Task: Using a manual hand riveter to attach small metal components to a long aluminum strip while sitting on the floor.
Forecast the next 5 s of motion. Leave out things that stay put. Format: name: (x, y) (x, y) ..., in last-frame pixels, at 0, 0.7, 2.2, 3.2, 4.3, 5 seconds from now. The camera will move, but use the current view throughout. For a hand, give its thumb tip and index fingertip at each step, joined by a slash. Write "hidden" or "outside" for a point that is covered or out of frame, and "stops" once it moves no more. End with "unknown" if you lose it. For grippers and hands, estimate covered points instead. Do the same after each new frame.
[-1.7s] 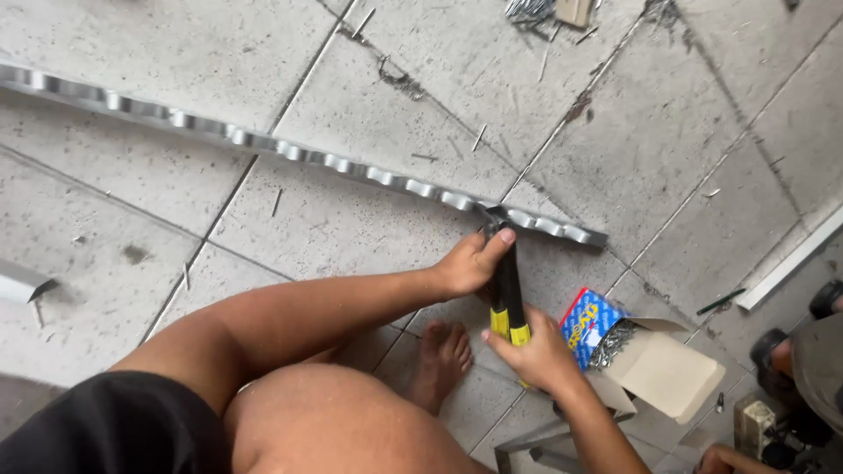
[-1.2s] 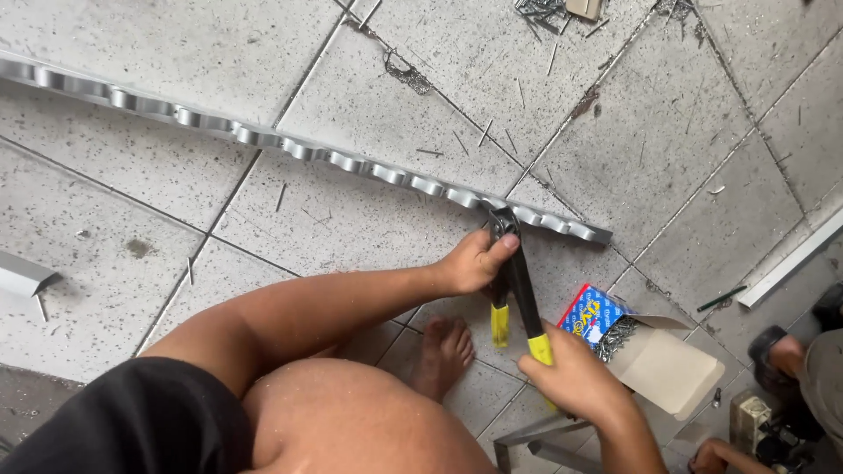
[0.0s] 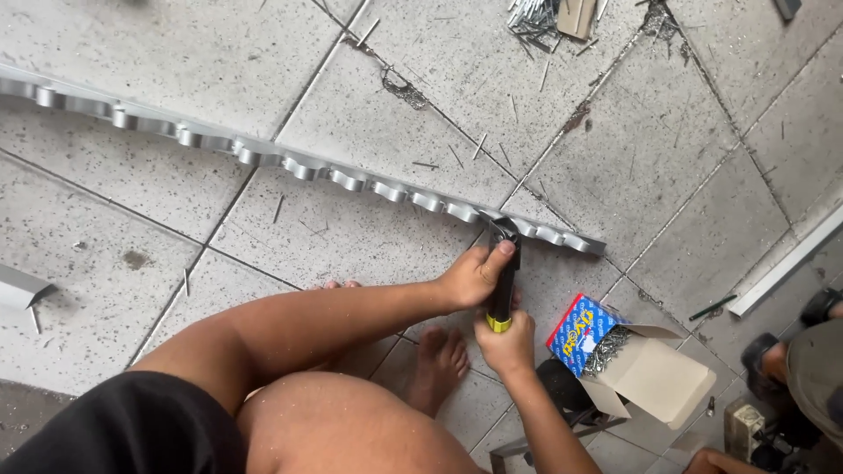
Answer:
black hand riveter with yellow grips: (502, 283) (501, 291) (493, 276) (497, 279) (493, 285) (505, 354)
long aluminum strip with wavy clips: (300, 165) (314, 165) (330, 138) (317, 147) (289, 132) (289, 132)
left hand: (519, 244)/(518, 290) (516, 256)/(494, 286) (506, 227)/(506, 254) (524, 231)/(504, 241) (546, 244)/(523, 257) (480, 377)/(493, 343)
right hand: (479, 308)/(489, 328) (500, 351)/(510, 323) (465, 342)/(463, 319) (500, 358)/(501, 343) (459, 319)/(472, 327) (579, 321)/(572, 315)

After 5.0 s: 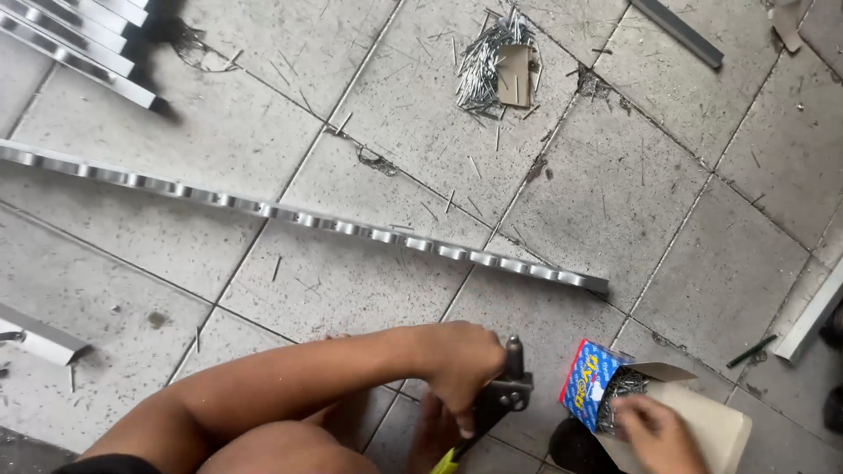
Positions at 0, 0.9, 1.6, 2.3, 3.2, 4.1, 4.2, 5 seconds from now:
black hand riveter with yellow grips: (487, 408) (484, 417) (488, 415) (488, 427) (477, 448) (480, 340) (476, 340) (510, 333)
small silver blind rivet: hidden hidden hidden (551, 380) (520, 387) hidden hidden hidden
left hand: (463, 432)/(476, 399) (459, 442)/(469, 406) (462, 439)/(473, 405) (463, 443)/(474, 410) (448, 468)/(458, 432) (513, 310)/(494, 317) (503, 308)/(486, 319) (505, 295)/(497, 323)
right hand: (606, 399)/(598, 393) (639, 443)/(636, 434) (629, 445)/(626, 442) (571, 399)/(561, 379) (530, 388)/(516, 374) (465, 449)/(447, 377) (462, 436)/(445, 386) (535, 404)/(536, 386)

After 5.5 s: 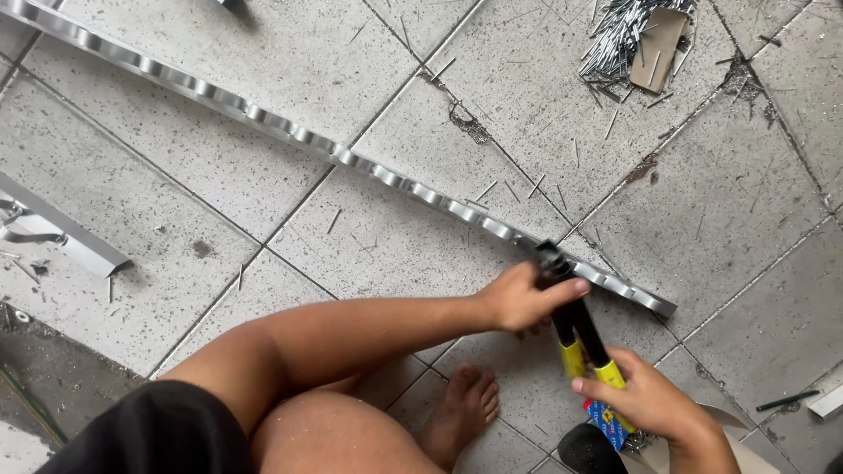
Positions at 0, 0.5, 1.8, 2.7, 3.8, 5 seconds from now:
long aluminum strip with wavy clips: (348, 157) (346, 168) (369, 169) (369, 169) (403, 171) (432, 182)
left hand: (582, 284)/(568, 301) (581, 279)/(551, 322) (567, 290)/(531, 321) (573, 291)/(573, 313) (565, 264)/(582, 312) (597, 278)/(583, 307)
right hand: (578, 389)/(588, 360) (592, 385)/(595, 382) (552, 351)/(562, 363) (555, 382)/(554, 371) (525, 391)/(541, 364) (560, 424)/(559, 430)

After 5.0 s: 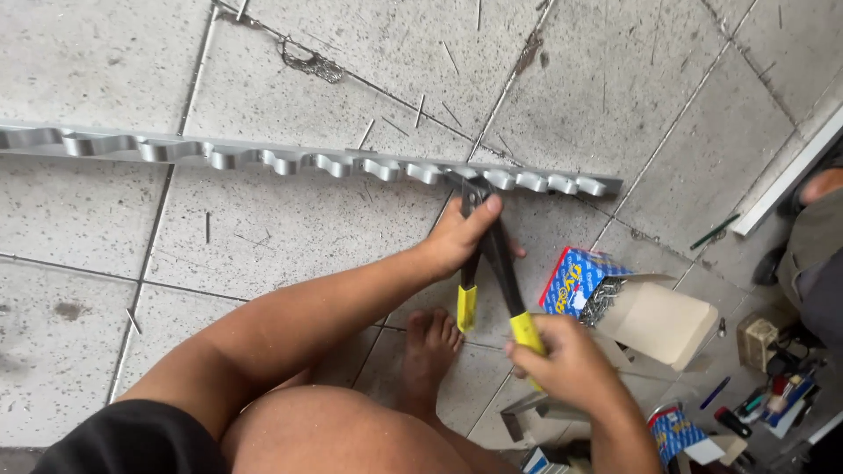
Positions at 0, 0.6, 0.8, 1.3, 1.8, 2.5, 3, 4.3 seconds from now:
black hand riveter with yellow grips: (490, 257) (482, 249) (485, 243) (492, 248) (489, 245) (474, 312) (438, 356) (433, 367)
long aluminum strip with wavy clips: (283, 158) (283, 158) (283, 158) (303, 167) (296, 165) (323, 188) stops
left hand: (496, 199)/(498, 232) (485, 179)/(498, 230) (490, 176)/(501, 230) (498, 201)/(493, 231) (500, 185)/(498, 208) (452, 310)/(460, 283) (439, 340)/(432, 334) (419, 358)/(425, 344)
right hand: (512, 352)/(513, 357) (470, 325)/(480, 298) (455, 298)/(478, 303) (526, 346)/(525, 338) (466, 282)/(480, 292) (620, 323)/(623, 305) (620, 313)/(620, 305) (511, 314)/(509, 305)

